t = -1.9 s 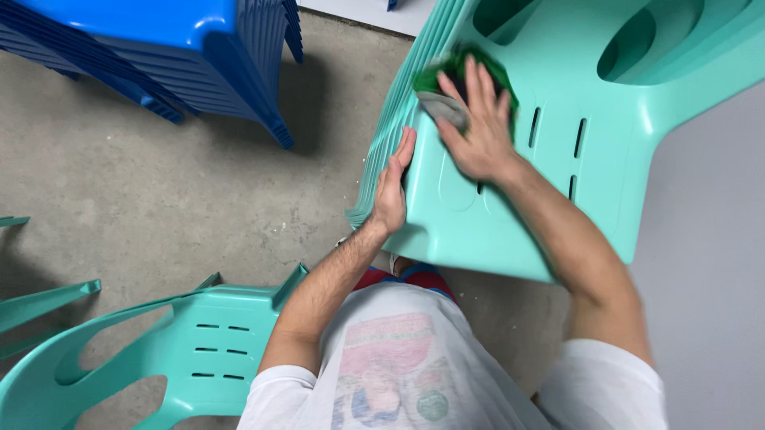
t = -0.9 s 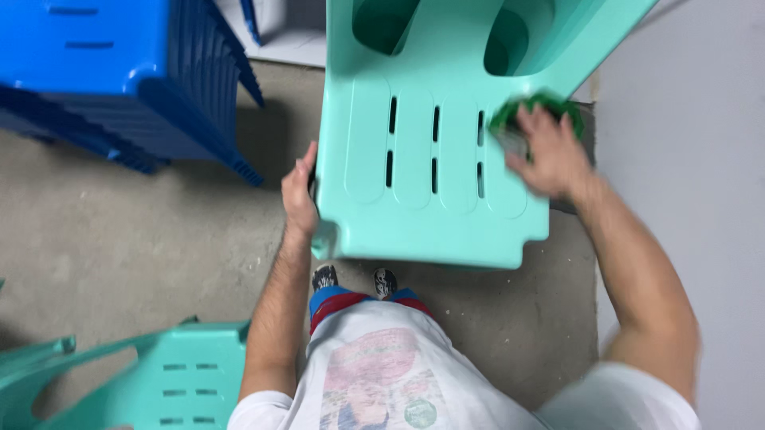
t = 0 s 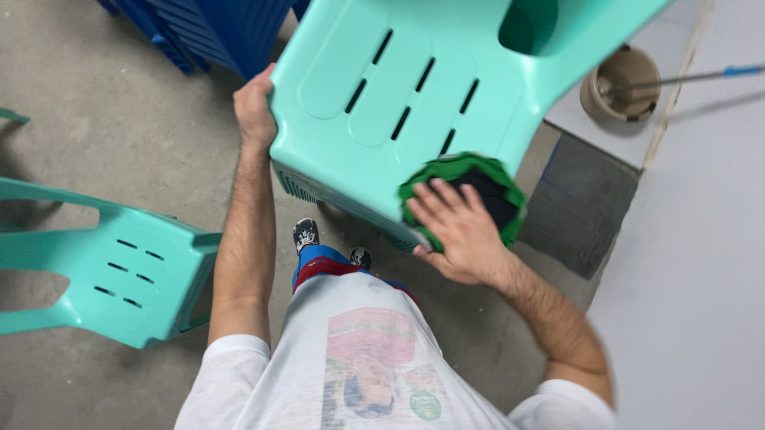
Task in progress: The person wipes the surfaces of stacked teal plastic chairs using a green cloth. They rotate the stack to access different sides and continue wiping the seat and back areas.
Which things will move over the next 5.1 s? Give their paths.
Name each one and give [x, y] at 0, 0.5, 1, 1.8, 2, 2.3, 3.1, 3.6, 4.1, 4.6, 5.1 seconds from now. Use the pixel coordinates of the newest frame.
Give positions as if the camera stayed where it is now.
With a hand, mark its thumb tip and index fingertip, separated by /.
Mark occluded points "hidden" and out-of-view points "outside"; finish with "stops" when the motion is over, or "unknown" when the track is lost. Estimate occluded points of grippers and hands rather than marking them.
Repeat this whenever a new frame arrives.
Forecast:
green cleaning cloth: [466, 199] [379, 88] [416, 171] [350, 159] [327, 142] [347, 160] [304, 119] [286, 106] [332, 145] [303, 147] [347, 137]
left hand: [262, 80]/[272, 63] [279, 85]/[288, 75] [288, 161]/[265, 143] [403, 166]/[348, 142] [325, 108]/[271, 101] [357, 160]/[324, 147] [299, 105]/[269, 114] [297, 101]/[269, 111] [332, 158]/[316, 140] [310, 150]/[287, 143] [363, 118]/[350, 85]
right hand: [418, 248]/[413, 202] [353, 130]/[337, 84] [411, 212]/[379, 188] [286, 114]/[276, 101] [265, 82]/[252, 51] [278, 78]/[261, 45] [287, 130]/[244, 76] [301, 139]/[255, 95] [298, 136]/[262, 97] [286, 130]/[261, 104] [323, 57]/[291, 6]

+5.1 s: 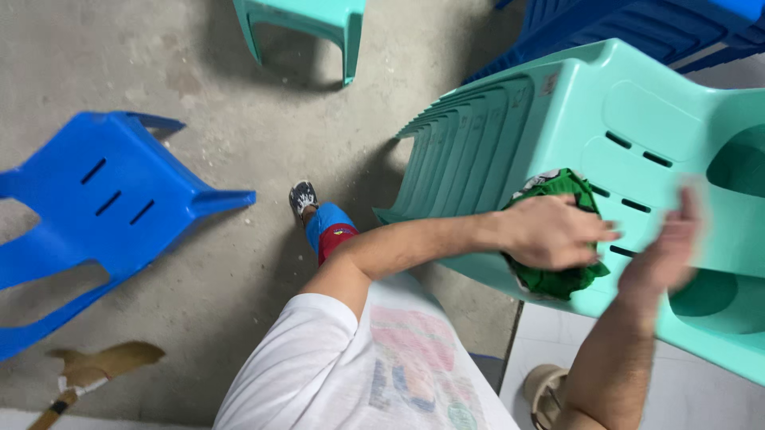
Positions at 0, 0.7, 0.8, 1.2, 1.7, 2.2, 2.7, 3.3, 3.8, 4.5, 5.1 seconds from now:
green cleaning cloth: [556, 233] [543, 212] [525, 265] [587, 229] [583, 208] [590, 190] [556, 170] [566, 179] [496, 187] [497, 164] [564, 209]
left hand: [589, 252]/[607, 232] [461, 163]/[473, 171] [472, 162]/[482, 171] [552, 143]/[555, 152] [600, 143]/[597, 151] [597, 117]/[599, 121] [534, 177]/[571, 171] [558, 192]/[576, 179] [500, 201]/[499, 203] [499, 167]/[489, 168] [536, 211]/[546, 218]
right hand: [639, 215]/[665, 178] [512, 213]/[551, 186] [498, 256]/[531, 224] [552, 220]/[606, 200] [574, 198]/[600, 192] [567, 154]/[567, 163] [562, 213]/[582, 214] [543, 167]/[593, 203] [551, 169]/[606, 200] [555, 164]/[607, 197] [580, 244]/[584, 274]

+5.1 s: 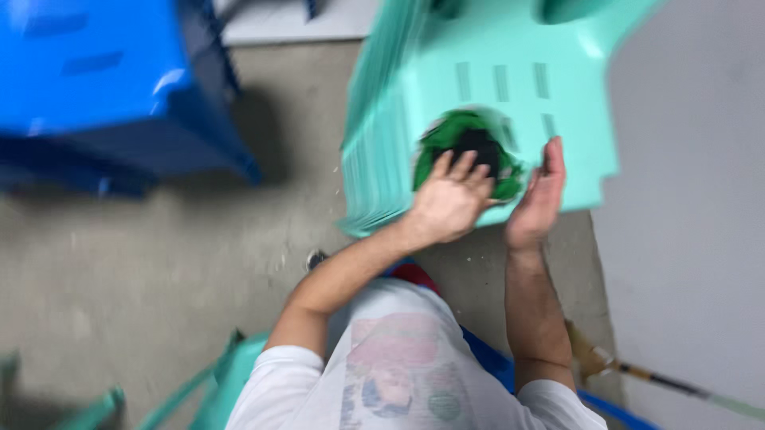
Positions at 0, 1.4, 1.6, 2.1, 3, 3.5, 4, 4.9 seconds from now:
green cleaning cloth: [467, 156] [537, 99] [500, 125] [550, 64] [616, 168] [601, 169] [569, 167] [587, 171]
left hand: [489, 203]/[485, 179] [520, 186]/[499, 152] [519, 185]/[494, 147] [518, 191]/[493, 153] [636, 179]/[624, 153] [623, 178]/[616, 157] [612, 177]/[605, 150] [670, 186]/[645, 143]
right hand: [544, 184]/[556, 147] [522, 130]/[531, 81] [504, 165]/[495, 115] [515, 117]/[518, 58] [612, 200]/[610, 162] [606, 188]/[592, 161] [579, 185]/[565, 160] [591, 192]/[561, 173]

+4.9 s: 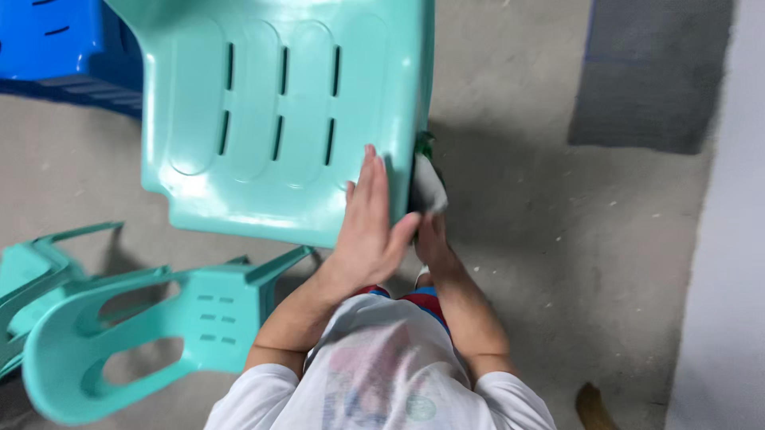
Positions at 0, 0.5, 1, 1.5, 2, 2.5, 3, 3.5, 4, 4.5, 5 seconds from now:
green cleaning cloth: [427, 179] [375, 59] [277, 36] outside outside outside [404, 51] [332, 41] [221, 70] [266, 211] [252, 93]
left hand: [406, 216]/[369, 162] [231, 176]/[204, 137] [186, 196]/[161, 144] [227, 147]/[215, 97] [254, 104]/[243, 67] [248, 112]/[237, 66] [239, 121]/[230, 74] [172, 158]/[142, 117] [142, 132]/[143, 99] [251, 278]/[241, 203] [257, 168]/[217, 82]
right hand: [410, 205]/[403, 177] [315, 96]/[327, 49] [250, 82]/[243, 37] [292, 21]/outside outside outside [386, 102]/[382, 58] [289, 88]/[305, 47] [208, 115]/[195, 61] [270, 270]/[239, 213] [264, 149]/[234, 101]

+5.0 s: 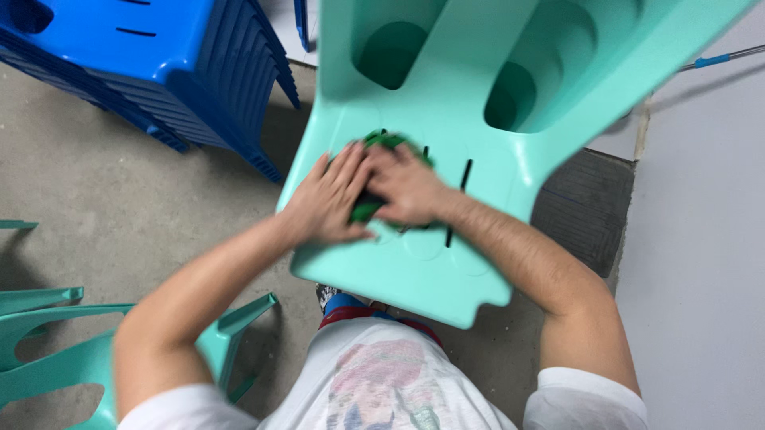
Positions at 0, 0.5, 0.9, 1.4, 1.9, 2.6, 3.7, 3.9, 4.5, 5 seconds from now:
green cleaning cloth: [388, 177] [480, 256] [462, 149] [348, 256] [499, 238] [490, 266] [385, 171] [368, 228] [351, 187] [365, 193]
left hand: [375, 237]/[365, 160] [456, 296]/[465, 229] [434, 179]/[440, 128] [315, 314]/[333, 254] [478, 282]/[518, 223] [449, 295]/[474, 247] [355, 213]/[362, 168] [335, 274]/[345, 231] [366, 228]/[357, 182] [378, 200]/[355, 161]
right hand: [377, 220]/[362, 175] [456, 286]/[468, 234] [428, 173]/[442, 131] [333, 308]/[339, 260] [482, 259]/[513, 223] [461, 290]/[482, 249] [376, 217]/[372, 165] [355, 271]/[343, 218] [351, 179]/[350, 181] [340, 188]/[345, 152]

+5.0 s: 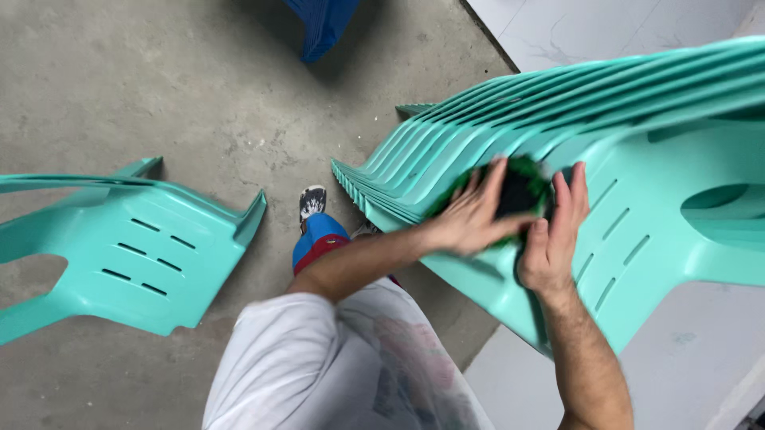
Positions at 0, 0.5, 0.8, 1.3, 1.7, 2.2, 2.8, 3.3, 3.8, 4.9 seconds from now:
green cleaning cloth: [502, 198] [479, 160] [407, 142] [475, 205] [468, 120] [444, 168] [558, 348] [650, 254] [673, 201] [667, 233]
left hand: [523, 221]/[504, 154] [488, 186]/[501, 156] [426, 134]/[406, 131] [460, 237]/[472, 213] [496, 148]/[504, 124] [441, 189]/[456, 171] [531, 363]/[568, 358] [544, 268]/[563, 241] [570, 253]/[577, 192] [556, 236]/[570, 188]
right hand: [539, 216]/[558, 173] [541, 213]/[550, 174] [537, 206]/[541, 178] [520, 203]/[532, 174] [559, 220]/[597, 164] [560, 204]/[591, 158] [540, 325]/[568, 263] [651, 230]/[679, 224] [640, 176]/[677, 154] [635, 196]/[682, 176]

